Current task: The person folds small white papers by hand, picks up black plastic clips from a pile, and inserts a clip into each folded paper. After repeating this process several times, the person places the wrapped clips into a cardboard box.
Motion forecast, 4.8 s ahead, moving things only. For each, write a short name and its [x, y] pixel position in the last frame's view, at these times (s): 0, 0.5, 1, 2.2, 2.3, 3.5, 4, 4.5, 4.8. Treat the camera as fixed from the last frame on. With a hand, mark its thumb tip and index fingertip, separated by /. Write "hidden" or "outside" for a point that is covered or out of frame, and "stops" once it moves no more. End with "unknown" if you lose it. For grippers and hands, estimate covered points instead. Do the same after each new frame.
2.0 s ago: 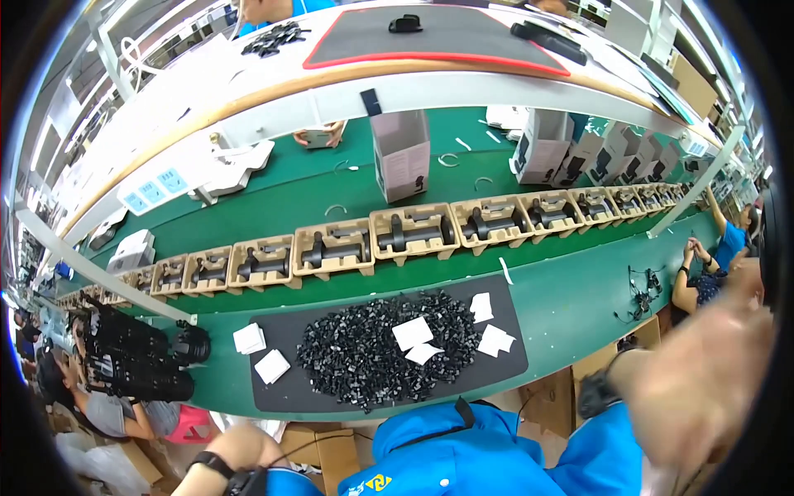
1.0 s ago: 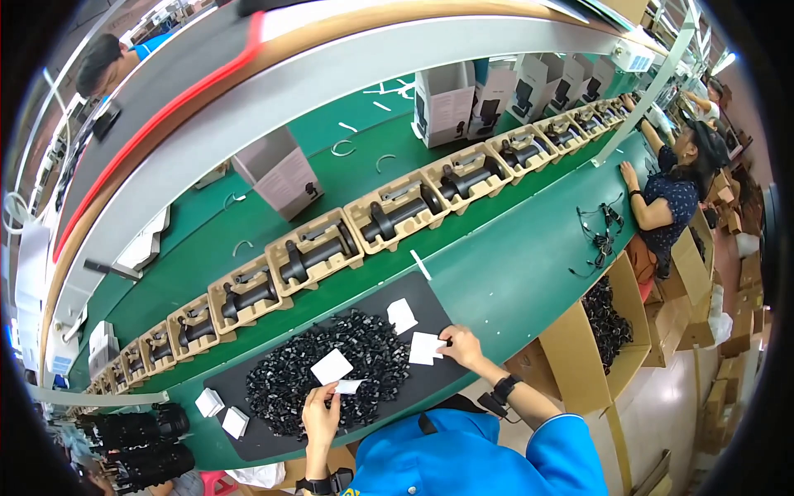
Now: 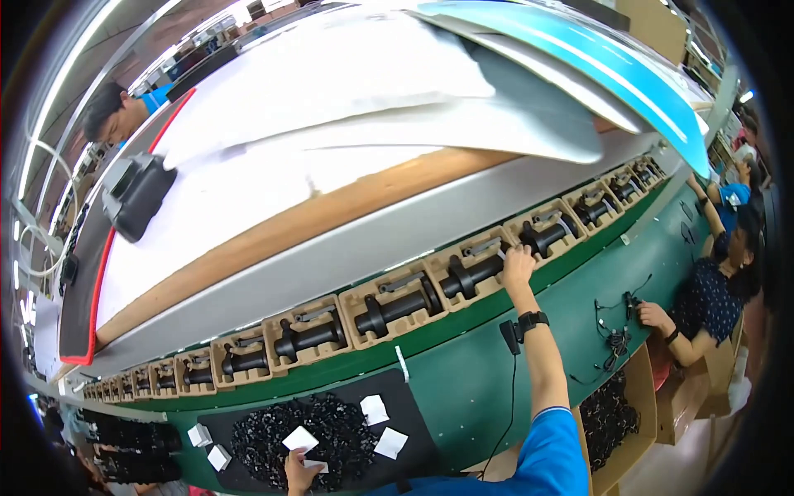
stack of white paper sleeves: [300, 440] [300, 440] [300, 440] [300, 440] [300, 440] [300, 440] [279, 440] [241, 468] [200, 478]
loose white paper sleeve: [316, 466] [291, 463] outside [325, 450] [341, 428] hidden hidden hidden hidden
left hand: [321, 467]/[302, 452] [301, 460]/[293, 443] [304, 495]/[299, 468] [283, 461]/[297, 454] [278, 459]/[288, 450] [283, 461]/[254, 433] [293, 448]/[272, 419] [240, 470]/[243, 446] [198, 476]/[223, 451]
right hand: [509, 262]/[512, 258] [468, 306]/[469, 296] [318, 493]/[319, 483] [352, 461]/[356, 462] [373, 434]/[375, 438] [353, 400]/[350, 386] outside unknown

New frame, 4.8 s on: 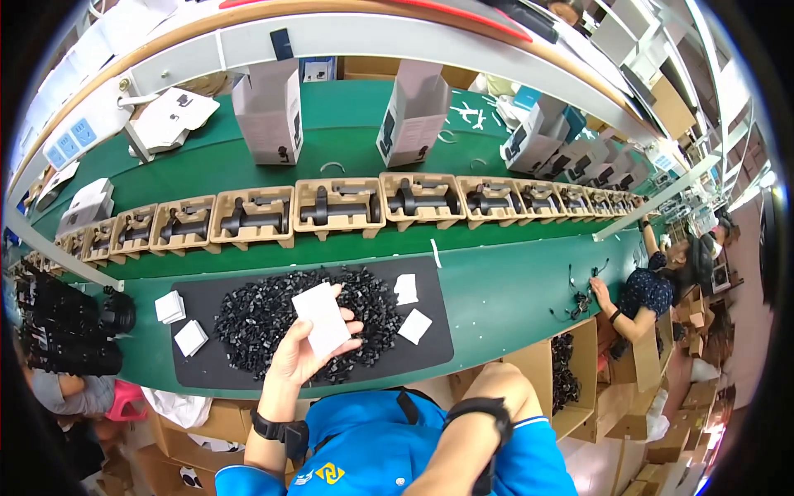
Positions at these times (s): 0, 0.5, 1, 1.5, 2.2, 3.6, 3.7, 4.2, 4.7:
stack of white paper sleeves: [321, 319] [345, 353] [377, 346] [350, 341] [303, 379] [220, 352] [228, 357] [226, 371] [160, 365]
white paper sleeve: hidden hidden hidden hidden hidden hidden hidden [289, 384] [272, 395]
left hand: [311, 319]/[342, 288] [345, 355]/[372, 329] [367, 360]/[366, 329] [376, 354]/[383, 337] [340, 410]/[351, 383] [286, 382]/[296, 345] [290, 385]/[302, 349] [290, 401]/[313, 355] [269, 398]/[258, 332]

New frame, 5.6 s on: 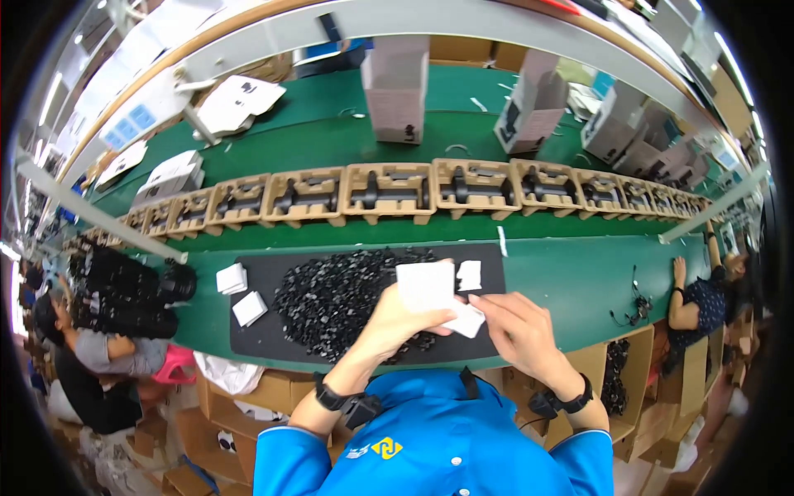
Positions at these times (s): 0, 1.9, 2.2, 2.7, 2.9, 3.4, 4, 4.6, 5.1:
stack of white paper sleeves: [426, 285] [381, 285] [369, 280] [399, 219] [425, 235] [394, 298] [362, 304] [359, 306] [353, 348]
white paper sleeve: [464, 315] [578, 212] [564, 190] hidden hidden hidden hidden hidden hidden
left hand: [454, 313]/[448, 266] [386, 275]/[389, 284] [374, 272]/[377, 281] [409, 214]/[416, 213] [433, 237]/[442, 233] [405, 310]/[417, 298] [365, 315]/[382, 304] [359, 315]/[377, 314] [348, 377]/[368, 354]
right hand: [494, 321]/[476, 302] [577, 208]/[582, 213] [561, 192]/[564, 194] [555, 199]/[563, 185] [477, 283]/[483, 228] [401, 324]/[404, 279] [372, 328]/[368, 306] [366, 330]/[363, 311] [348, 380]/[364, 368]

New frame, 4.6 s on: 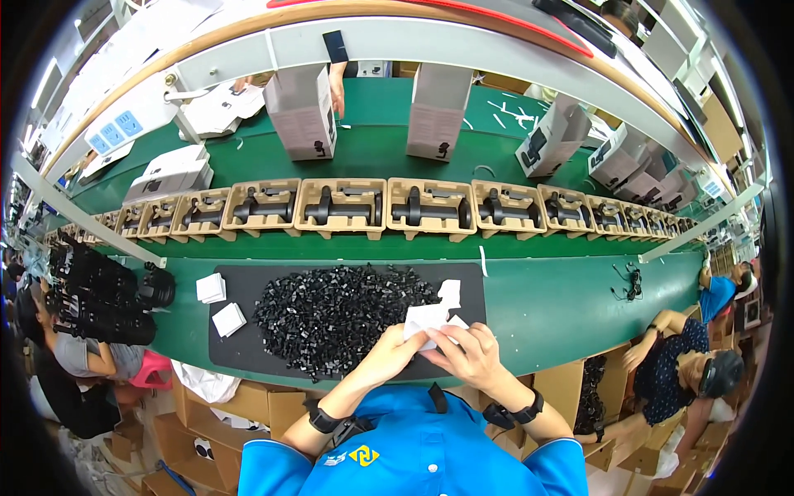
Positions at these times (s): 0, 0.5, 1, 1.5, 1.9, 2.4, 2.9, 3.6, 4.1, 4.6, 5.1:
stack of white paper sleeves: [426, 324] [417, 366] [318, 339] [317, 337] [328, 334] [334, 347] [337, 350] [309, 304] [307, 308] [318, 311] [336, 311]
white paper sleeve: hidden hidden hidden hidden hidden hidden [346, 363] [345, 314] [326, 341] [348, 345] [357, 339]
black plastic clip: hidden hidden hidden hidden [389, 313] [344, 359] hidden hidden hidden hidden hidden
left hand: [426, 333]/[439, 331] [416, 395]/[428, 371] [338, 358]/[340, 334] [333, 354]/[335, 330] [344, 354]/[348, 327] [347, 372]/[356, 333] [335, 375]/[364, 332] [316, 342]/[331, 274] [311, 322]/[316, 279] [332, 341]/[330, 279] [350, 339]/[352, 278]
right hand: [431, 347]/[437, 329] [417, 398]/[428, 384] [427, 339]/[421, 329] [399, 327]/[396, 321] [398, 328]/[393, 321] [366, 362]/[354, 350] [355, 383]/[365, 376] [342, 335]/[347, 302] [358, 344]/[342, 332] [365, 356]/[361, 337] [363, 343]/[369, 341]

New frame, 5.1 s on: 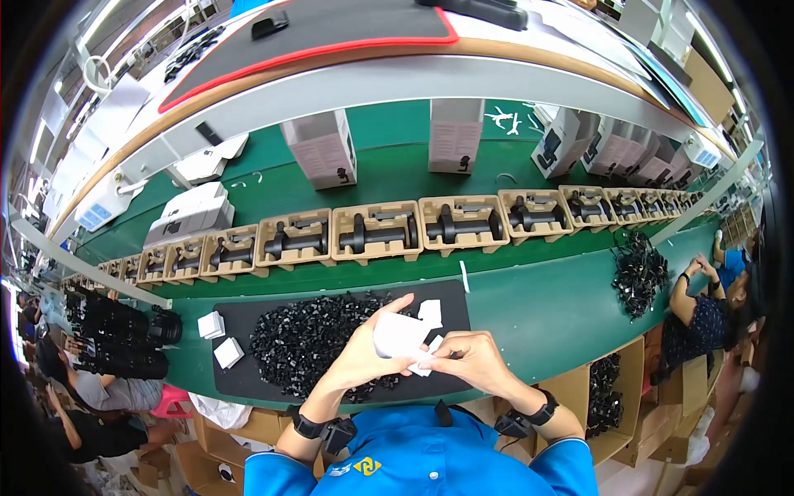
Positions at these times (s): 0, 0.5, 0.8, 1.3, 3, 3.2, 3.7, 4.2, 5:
stack of white paper sleeves: [399, 336] [435, 317] [366, 304] [357, 309] [332, 412] [294, 397] [270, 398] [282, 395] [285, 400]
white paper sleeve: [423, 361] [447, 342] [549, 223] [553, 217] hidden hidden hidden hidden hidden
black plastic clip: hidden hidden hidden hidden hidden hidden [355, 336] [305, 370] hidden
left hand: [419, 362]/[410, 302] [437, 317]/[435, 318] [364, 290]/[374, 301] [356, 294]/[366, 306] [342, 434]/[351, 425] [309, 414]/[313, 400] [284, 410]/[289, 396] [292, 413]/[298, 392] [291, 420]/[307, 387]
right hand: [430, 365]/[433, 362] [453, 345]/[455, 345] [548, 230]/[552, 232] [558, 223]/[560, 223] [336, 422]/[338, 417] [365, 352]/[355, 348] [364, 339]/[361, 337] [312, 372]/[314, 366] [310, 423]/[302, 409]

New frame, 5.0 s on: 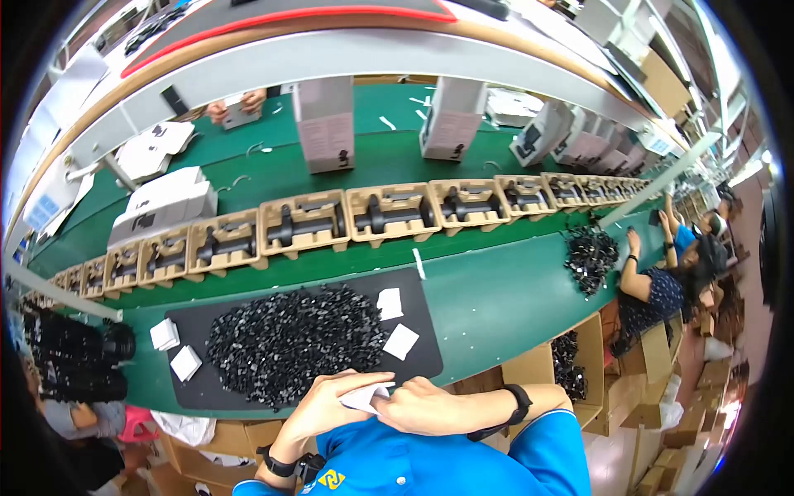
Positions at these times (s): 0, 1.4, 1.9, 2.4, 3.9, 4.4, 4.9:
stack of white paper sleeves: [362, 396] [358, 340] [390, 336] [328, 309] [343, 356] [301, 406] [244, 404]
white paper sleeve: [368, 404] [394, 365] [399, 352] [496, 199] hidden hidden hidden
left hand: [373, 415]/[386, 374] [383, 362]/[375, 324] [395, 334]/[395, 329] [336, 302]/[332, 303] [351, 360]/[360, 351] [323, 426]/[332, 414] [262, 423]/[266, 398]
right hand: [390, 412]/[375, 400] [409, 371]/[399, 356] [407, 349]/[411, 346] [500, 209]/[501, 210] [355, 384]/[347, 333] [304, 412]/[306, 408] [314, 337]/[316, 326]

